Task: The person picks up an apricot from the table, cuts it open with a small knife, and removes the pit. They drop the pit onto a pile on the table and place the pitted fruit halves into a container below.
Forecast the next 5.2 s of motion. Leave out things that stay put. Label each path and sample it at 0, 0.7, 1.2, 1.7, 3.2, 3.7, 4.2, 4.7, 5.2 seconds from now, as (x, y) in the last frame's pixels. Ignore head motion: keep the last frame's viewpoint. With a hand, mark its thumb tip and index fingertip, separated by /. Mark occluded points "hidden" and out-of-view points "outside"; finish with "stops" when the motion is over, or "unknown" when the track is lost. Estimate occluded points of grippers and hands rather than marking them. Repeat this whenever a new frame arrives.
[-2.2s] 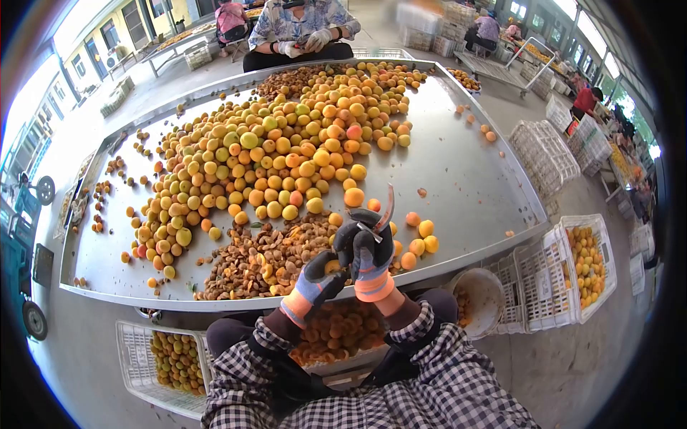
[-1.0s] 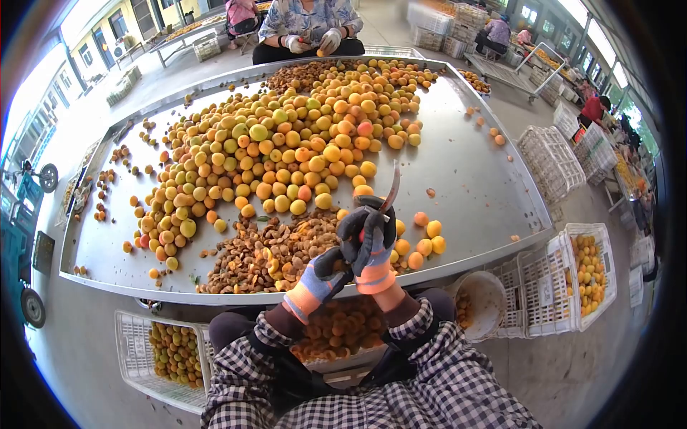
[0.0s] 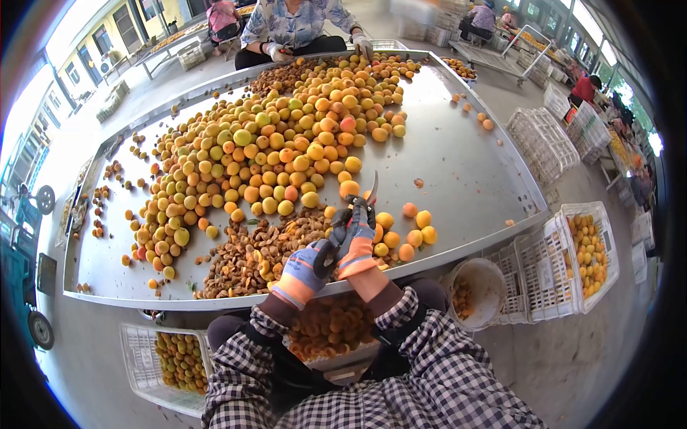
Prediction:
small curved knife: (372, 195) (369, 189) (377, 180) (387, 176) (326, 249) (316, 251) (312, 251) hidden hidden
red-blushed apricot: hidden hidden hidden (373, 235) (301, 246) (301, 244) (297, 242) (300, 239) (302, 238)
left hand: (334, 262)/(331, 250) (335, 263)/(333, 247) (310, 251)/(302, 236) (305, 250)/(302, 236) (307, 259)/(299, 234) (307, 258)/(296, 230) (300, 252)/(298, 230) (301, 249)/(303, 229) (302, 247)/(307, 232)
right hand: (358, 202)/(347, 204) (354, 198)/(346, 199) (355, 191)/(355, 187) (377, 192)/(375, 185) (333, 260)/(329, 237) (327, 274)/(323, 251) (317, 272)/(313, 255) stops

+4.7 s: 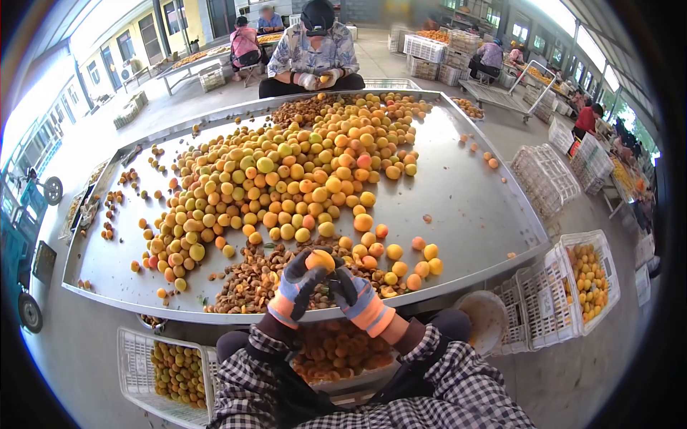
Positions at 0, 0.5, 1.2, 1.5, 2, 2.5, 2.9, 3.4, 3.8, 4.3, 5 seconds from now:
small curved knife: hidden hidden hidden hidden hidden (344, 245) (350, 249) (337, 272) (351, 249) (370, 241) (403, 227)
red-blushed apricot: (320, 262) (322, 261) (320, 261) (320, 262) (322, 260) (318, 264) (321, 268) (315, 281) (310, 276) (299, 259) (341, 279)
left hand: (323, 269)/(325, 252) (324, 267)/(327, 255) (310, 253)/(337, 263) (315, 257)/(332, 261) (334, 266)/(329, 249) (320, 265)/(324, 246) (322, 271)/(328, 254) (323, 271)/(325, 268) (321, 269)/(322, 268) (304, 269)/(306, 252) (349, 288)/(348, 268)
right hand: (333, 291)/(330, 274) (333, 289)/(332, 278) (325, 292)/(324, 283) (327, 288)/(329, 273) (328, 286)/(328, 257) (340, 272)/(340, 246) (352, 275)/(347, 260) (339, 285)/(336, 256) (347, 267)/(354, 247) (354, 316)/(341, 297) (379, 235)/(372, 232)

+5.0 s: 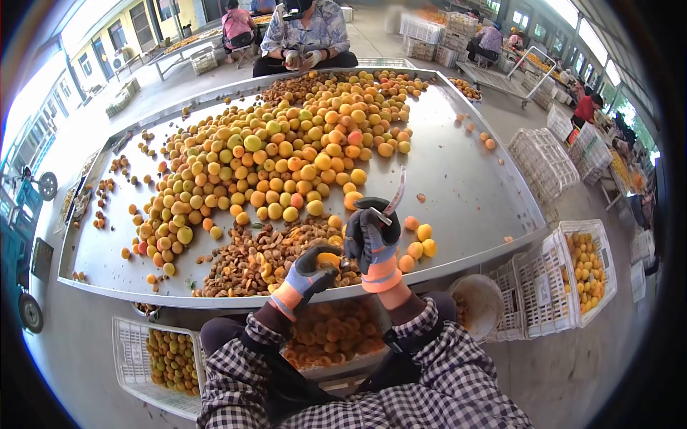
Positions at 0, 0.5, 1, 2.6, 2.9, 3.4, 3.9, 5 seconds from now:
small curved knife: (393, 204) (381, 203) (382, 192) hidden hidden hidden (318, 247) hidden
red-blushed apricot: (328, 260) (331, 263) hidden (311, 285) hidden hidden hidden hidden
large orange apricot: (353, 201) (353, 201) (353, 201) (353, 201) (354, 202) (346, 198) (294, 237) (320, 273)
left hand: (336, 270)/(336, 248) (343, 272)/(340, 253) (329, 257)/(320, 244) (318, 279)/(318, 271) (339, 327)/(346, 319) (328, 295)/(334, 279) (303, 250)/(284, 224) (318, 288)/(326, 262)
right hand: (366, 213)/(360, 209) (351, 218)/(346, 214) (364, 200)/(353, 199) (330, 247)/(338, 238) (356, 207)/(364, 195) (347, 208)/(353, 187) (322, 262)/(318, 238) (338, 299)/(338, 285)

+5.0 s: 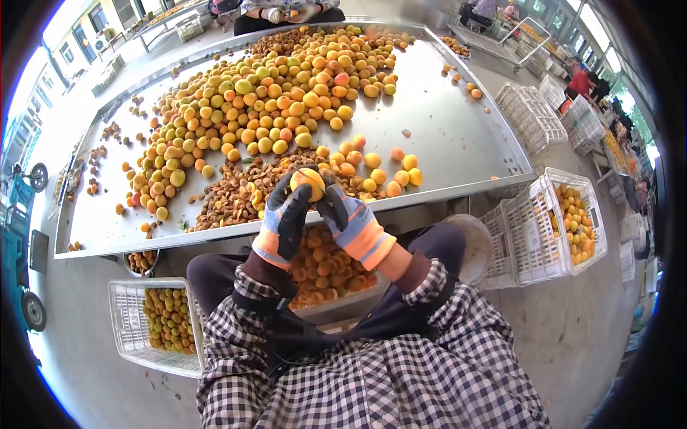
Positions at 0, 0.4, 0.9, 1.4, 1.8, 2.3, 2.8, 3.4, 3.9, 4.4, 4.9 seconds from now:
large orange apricot: (308, 184) (307, 181) (321, 184) (333, 204) (323, 202) (324, 204) (334, 208) (346, 214) (347, 217) (339, 221) (346, 245)
left hand: (305, 187)/(314, 169) (298, 184)/(321, 167) (301, 180)/(334, 181) (338, 217)/(340, 181) (339, 217)/(329, 179) (307, 195)/(332, 201) (336, 214)/(358, 211) (339, 206)/(356, 209) (356, 227)/(364, 213) (358, 238)/(347, 212) (364, 260)/(355, 229)
right hand: (326, 211)/(326, 195) (323, 220)/(326, 196) (328, 220)/(336, 202) (343, 233)/(356, 191) (335, 234)/(344, 187) (329, 243)/(338, 206) (338, 249)/(338, 231) (350, 254)/(349, 232) (351, 254)/(350, 237) (348, 254)/(349, 224) (344, 274)/(354, 230)

